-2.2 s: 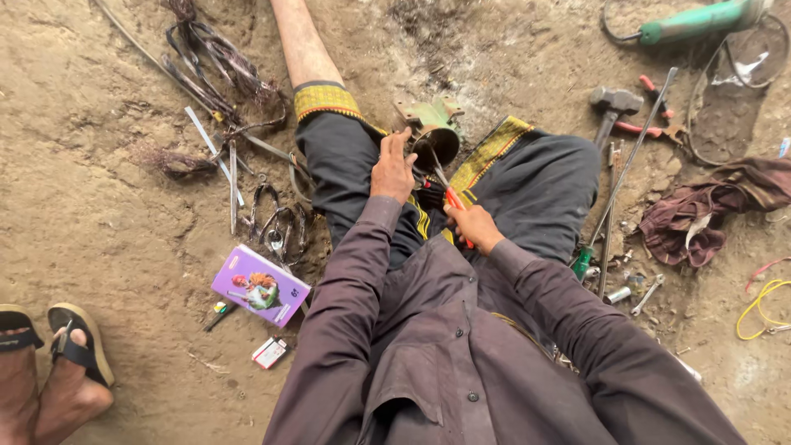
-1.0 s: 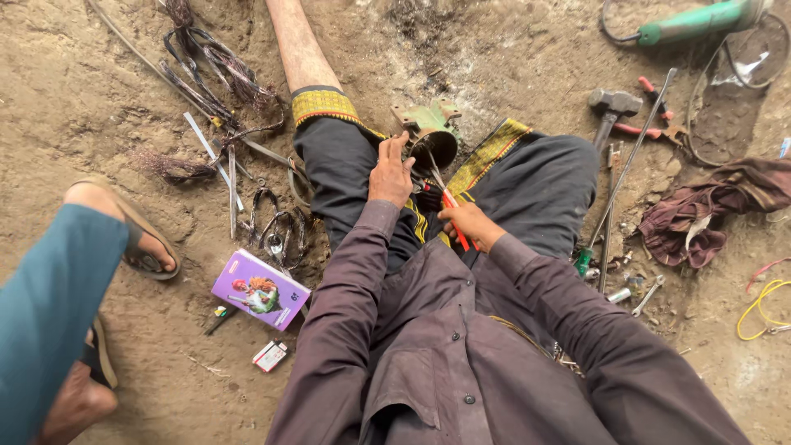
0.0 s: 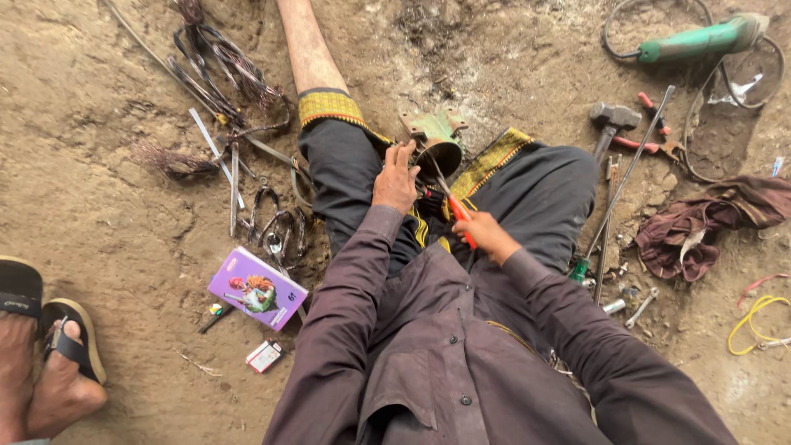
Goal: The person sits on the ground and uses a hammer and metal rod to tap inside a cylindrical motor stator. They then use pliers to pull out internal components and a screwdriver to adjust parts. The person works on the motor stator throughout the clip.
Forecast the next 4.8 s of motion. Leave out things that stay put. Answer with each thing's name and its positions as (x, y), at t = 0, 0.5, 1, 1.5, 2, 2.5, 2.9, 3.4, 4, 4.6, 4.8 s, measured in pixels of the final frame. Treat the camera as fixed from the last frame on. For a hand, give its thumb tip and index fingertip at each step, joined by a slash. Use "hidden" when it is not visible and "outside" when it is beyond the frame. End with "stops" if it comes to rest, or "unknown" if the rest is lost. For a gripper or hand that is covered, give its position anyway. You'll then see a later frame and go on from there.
cylindrical motor stator: (436, 150) (437, 152) (436, 152) (435, 149) (419, 130) (415, 133) (408, 134) (416, 136) stops
long-nose pliers with orange-red handles: (452, 201) (458, 199) (458, 201) (452, 199) (468, 188) (646, 199) (603, 215) (610, 212) stops
left hand: (417, 168)/(413, 142) (417, 171)/(415, 144) (417, 171)/(415, 144) (416, 165)/(413, 138) (400, 135)/(388, 104) (413, 149)/(402, 131) (409, 144)/(402, 138) (415, 146)/(409, 138) (418, 145)/(413, 136) (432, 178)/(404, 133) (434, 163)/(420, 139)
right hand: (450, 226)/(451, 222) (460, 214)/(466, 226) (457, 211)/(464, 226) (446, 209)/(447, 215) (457, 201)/(450, 197) (620, 217)/(633, 211) (579, 219)/(619, 219) (478, 139)/(485, 113) (421, 144)/(419, 130) (584, 180)/(599, 166) (539, 206)/(572, 188)

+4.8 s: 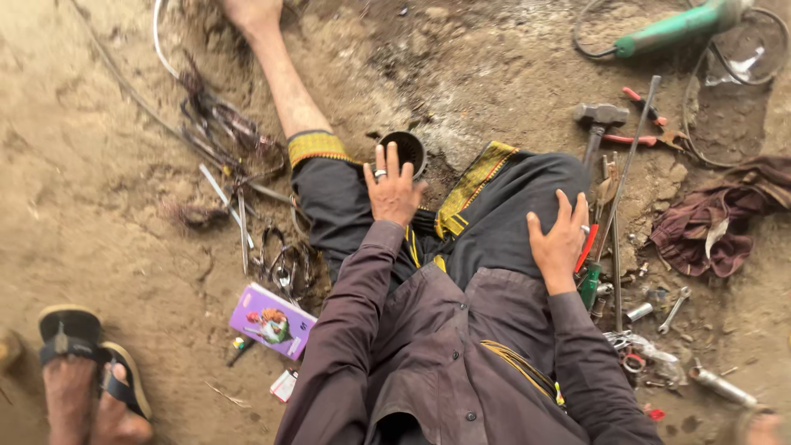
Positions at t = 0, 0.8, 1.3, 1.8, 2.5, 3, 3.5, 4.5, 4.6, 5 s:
cylindrical motor stator: (402, 156) (344, 72) (332, 55) (332, 62) (392, 121) (391, 153) (394, 153) (403, 146) stops
left hand: (425, 184)/(407, 163) (364, 89)/(325, 40) (371, 56)/(369, 54) (316, 68)/(346, 25) (408, 130)/(360, 87) (312, 101)/(305, 87) (400, 147)/(393, 128) (414, 178)/(399, 151) (418, 194)/(408, 171) (445, 264)/(435, 255)
right hand: (535, 214)/(566, 192) (531, 202)/(555, 186) (530, 201)/(555, 185) (458, 247)/(457, 239) (445, 274)/(448, 274) (450, 273)/(448, 265) (545, 208)/(546, 198) (621, 279)/(638, 272) (640, 286)/(655, 281) (559, 268)/(562, 266)

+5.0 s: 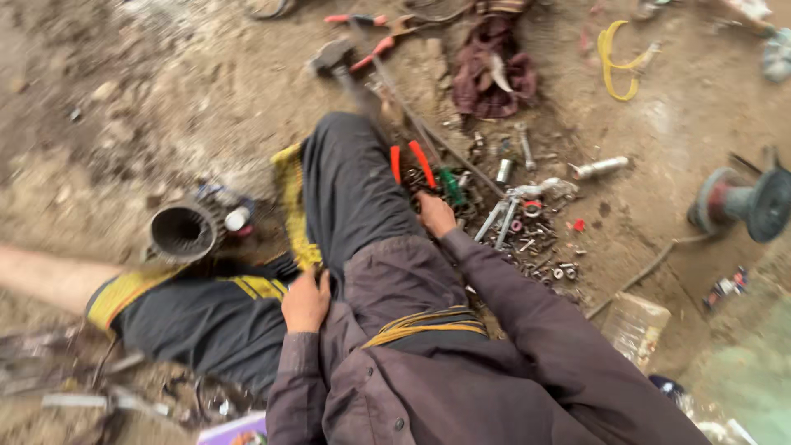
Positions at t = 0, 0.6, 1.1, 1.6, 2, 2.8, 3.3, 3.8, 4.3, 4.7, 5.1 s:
cylindrical motor stator: (185, 231) (185, 231) (185, 231) (185, 231) (190, 219) (186, 217) (186, 218) (187, 219) (190, 214) (177, 221) (178, 224)
green-handled screwdriver with yellow shaft: hidden (435, 173) (285, 193) (273, 224) (271, 231) (246, 232) (236, 225) (260, 210) (251, 229) (244, 237) (237, 211)
left hand: (329, 274)/(318, 273) (285, 267)/(282, 261) (281, 260)/(278, 254) (261, 262)/(256, 254) (243, 237)/(146, 218) (234, 234)/(135, 213) (233, 235)/(135, 212) (227, 236)/(139, 214) (229, 231)/(136, 206) (219, 232)/(120, 214) (216, 252)/(122, 218)
right hand: (414, 195)/(417, 190) (421, 175)/(426, 152) (316, 183)/(312, 172) (297, 228)/(289, 210) (273, 239)/(287, 229) (250, 237)/(260, 226) (248, 230)/(250, 214) (275, 216)/(276, 205) (265, 234)/(265, 225) (258, 257)/(268, 252) (218, 204)/(222, 197)

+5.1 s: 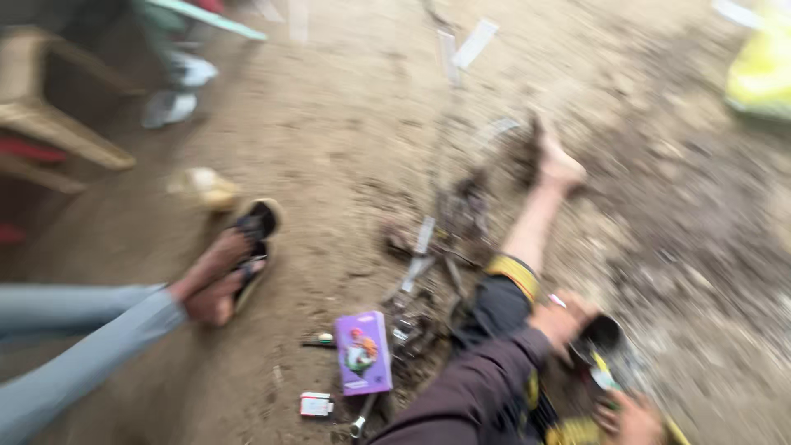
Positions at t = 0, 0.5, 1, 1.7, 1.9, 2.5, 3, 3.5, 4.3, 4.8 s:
green-handled screwdriver with yellow shaft: (606, 383) (622, 361) (606, 400) outside outside (607, 390) (622, 398) (635, 418) outside (649, 436)
left hand: (568, 365)/(601, 299) (592, 378)/(607, 294) (591, 364)/(592, 331) outside/(533, 438) outside/(526, 438) outside/(530, 440) (558, 411)/(552, 393) (551, 431)/(553, 415) (536, 396)/(541, 387) (539, 438)/(537, 436)
right hand: (617, 371)/(615, 368) (647, 342)/(648, 358) (602, 426)/(617, 409) outside outside/(668, 444) (590, 389)/(590, 387) (601, 403)/(602, 398) (556, 421)/(555, 416) outside outside/(617, 444)

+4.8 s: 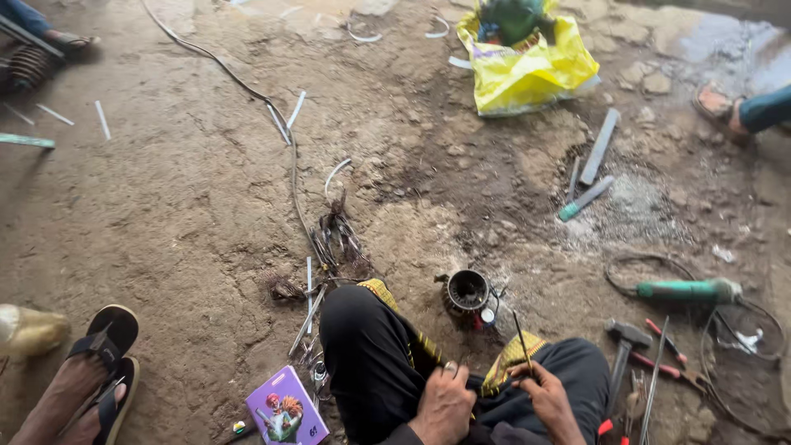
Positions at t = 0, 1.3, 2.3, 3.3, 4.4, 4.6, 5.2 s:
cylindrical motor stator: (468, 294) (468, 294) (468, 294) (468, 294) (466, 299) (468, 299) (424, 259)
green-handled screwdriver with yellow shaft: (525, 352) (635, 430) outside hidden hidden hidden hidden
left hand: (460, 399)/(459, 400) (409, 332)/(416, 312) (436, 308)/(434, 280) (445, 309)/(434, 287) (485, 330)/(467, 269) (488, 326)/(468, 267) (414, 226)/(384, 230)
right hand: (519, 380)/(511, 372) (621, 441)/(627, 433) outside outside outside outside outside

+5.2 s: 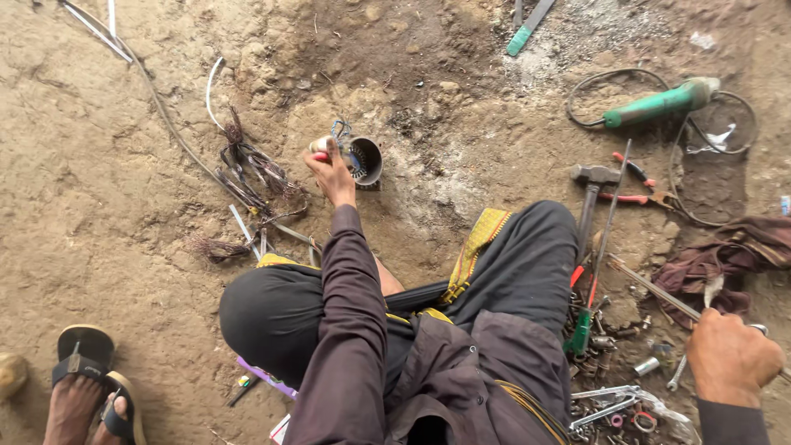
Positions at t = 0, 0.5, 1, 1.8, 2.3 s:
cylindrical motor stator: (358, 161) (328, 161) (351, 165) (352, 167) (364, 166)
thick metal rod: (692, 314) (696, 324) (546, 288) (413, 208) (420, 208)
left hand: (330, 129)/(299, 142) (324, 171)/(301, 163) (340, 176)/(318, 150) (341, 179)/(325, 150) (352, 178)/(333, 146)
right hand: (711, 329)/(714, 337) (704, 337)/(721, 347) (591, 334)/(592, 323) (426, 222)/(429, 218) (424, 214)/(436, 217)

